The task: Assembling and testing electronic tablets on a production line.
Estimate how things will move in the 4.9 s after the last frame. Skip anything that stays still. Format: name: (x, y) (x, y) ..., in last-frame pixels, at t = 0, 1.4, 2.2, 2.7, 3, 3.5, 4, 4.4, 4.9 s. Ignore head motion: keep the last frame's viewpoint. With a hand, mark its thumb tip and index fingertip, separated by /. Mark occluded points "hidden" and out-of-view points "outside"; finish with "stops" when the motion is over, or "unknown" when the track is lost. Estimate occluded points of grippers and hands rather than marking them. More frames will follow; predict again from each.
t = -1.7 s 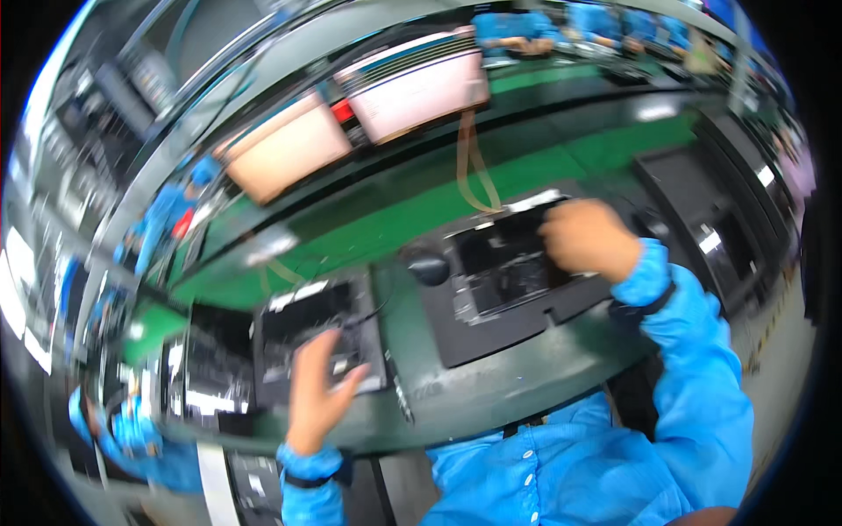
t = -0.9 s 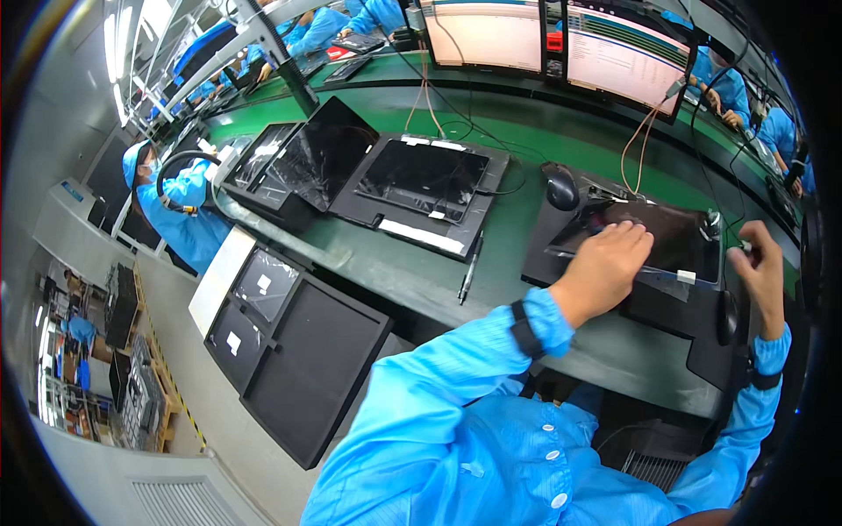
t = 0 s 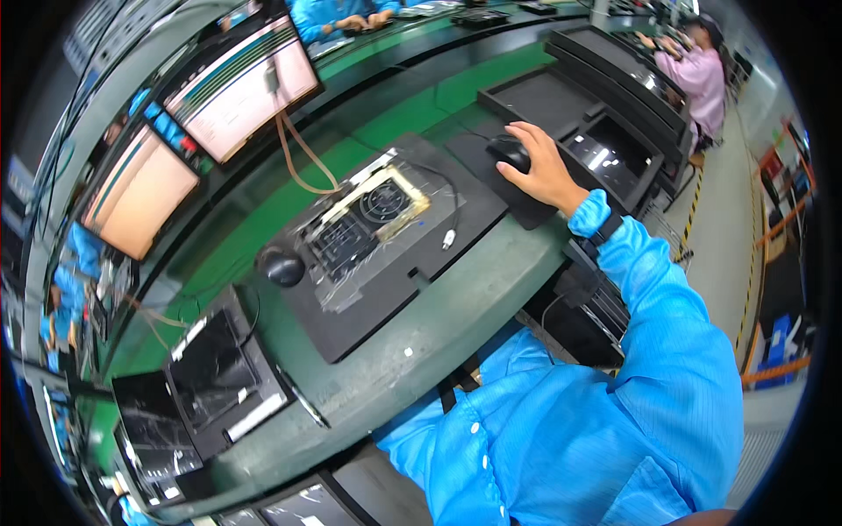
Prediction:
black tablet with protective film: (609, 158) (626, 155) (458, 316) (291, 394) (299, 395) (316, 369) (396, 217) (383, 222) (391, 209)
black cable with white plug: (449, 238) (449, 238) (423, 280) (404, 312) (361, 363) (389, 321) (473, 163) (454, 171) (450, 171)
left hand: outside (391, 360)/(392, 358) (467, 356)/(459, 338) (289, 440)/(293, 429) (291, 443)/(294, 428) (312, 417)/(314, 399) (385, 318)/(364, 309) (385, 299)/(334, 259) (365, 297)/(327, 266)
right hand: (500, 166)/(504, 131) (578, 145)/(579, 144) (394, 211)/(404, 221) (422, 319)/(412, 306) (382, 367)/(369, 353) (401, 327)/(406, 315) (468, 175)/(452, 182) (451, 198)/(460, 175) (449, 237)/(438, 209)

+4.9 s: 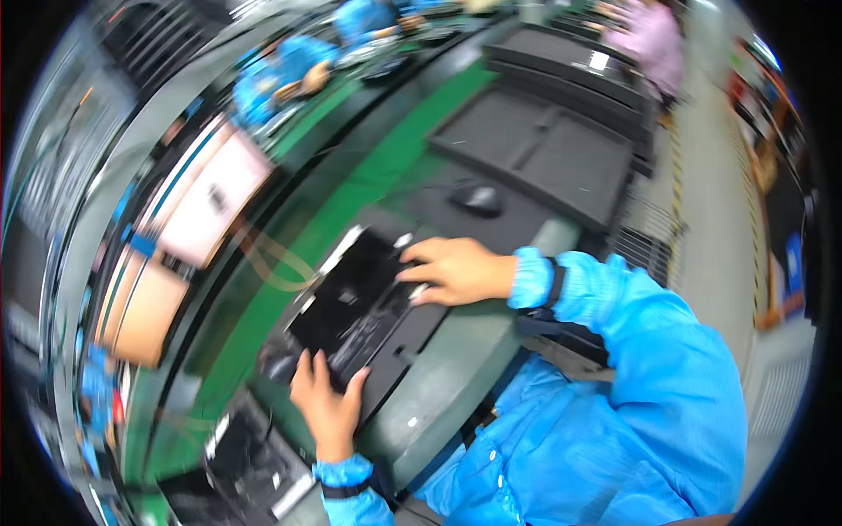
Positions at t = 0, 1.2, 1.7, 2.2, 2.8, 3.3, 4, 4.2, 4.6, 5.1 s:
black foam compartment tray: (537, 151) (663, 293) (652, 278) (625, 278) (643, 243) stops
left hand: (361, 374)/(319, 355) (346, 363)/(305, 346) (356, 366)/(314, 348) (371, 360)/(325, 343) (377, 365)/(327, 349) (377, 372)/(326, 353) (371, 380)/(325, 354) (372, 379)/(328, 354) (365, 375)/(327, 358) (358, 353)/(331, 342)
right hand: (422, 302)/(406, 277) (595, 360)/(603, 349) (578, 339)/(586, 324) (587, 343)/(596, 318) (424, 317)/(394, 292) (418, 302)/(398, 276) (415, 300)/(401, 280) (419, 300)/(403, 280) (417, 303)/(401, 283) (420, 284)/(404, 267)

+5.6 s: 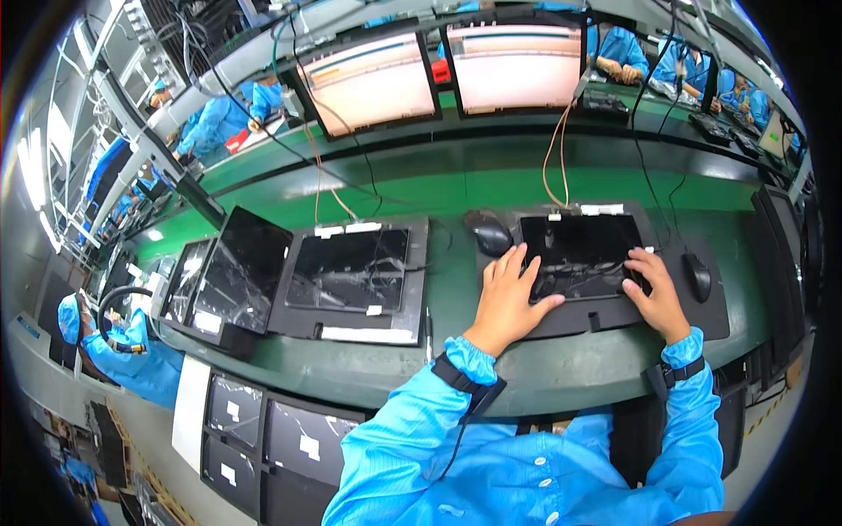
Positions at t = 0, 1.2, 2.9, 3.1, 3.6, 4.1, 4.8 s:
left hand: (555, 300)/(535, 258) (566, 300)/(543, 258) (543, 309)/(529, 262) (543, 305)/(529, 262) (546, 304)/(530, 264) (554, 303)/(535, 264) (380, 326)/(342, 283)
right hand: (627, 287)/(629, 266) (635, 282)/(634, 265) (611, 302)/(615, 266) (611, 286)/(615, 255) (563, 220)/(557, 214) (568, 222)/(563, 216) (418, 274)/(420, 260)

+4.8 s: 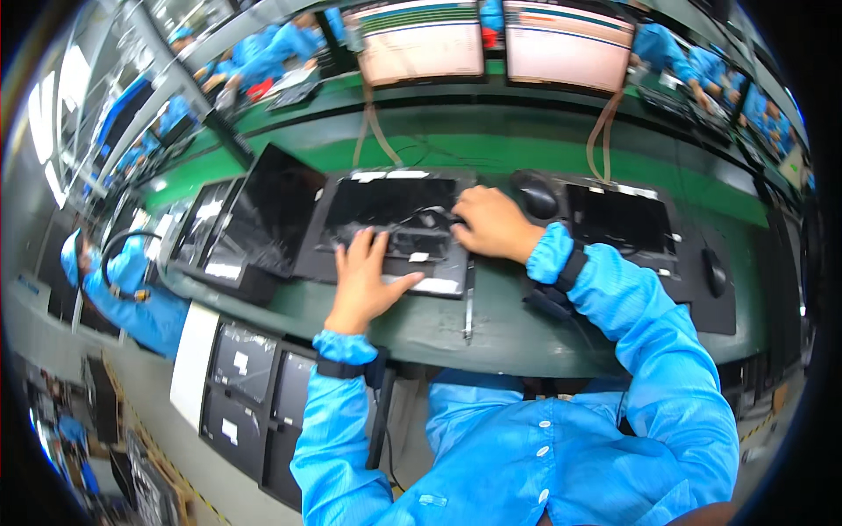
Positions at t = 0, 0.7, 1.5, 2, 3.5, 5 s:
black tablet with protective film: (388, 217) (247, 382) (310, 474) (315, 483) stops
thin black cable with dark plug: (455, 218) (465, 222) (477, 226) stops
left hand: (417, 278)/(381, 229) (248, 413)/(237, 397) (288, 478)/(284, 472) (401, 416)/(386, 403) (507, 337)/(505, 324) (512, 342)/(507, 334)
right hand: (461, 229)/(464, 215) (519, 174)/(521, 139) (519, 183)/(526, 158) (527, 192)/(531, 169) (787, 301)/(796, 296) (793, 312)/(794, 321)

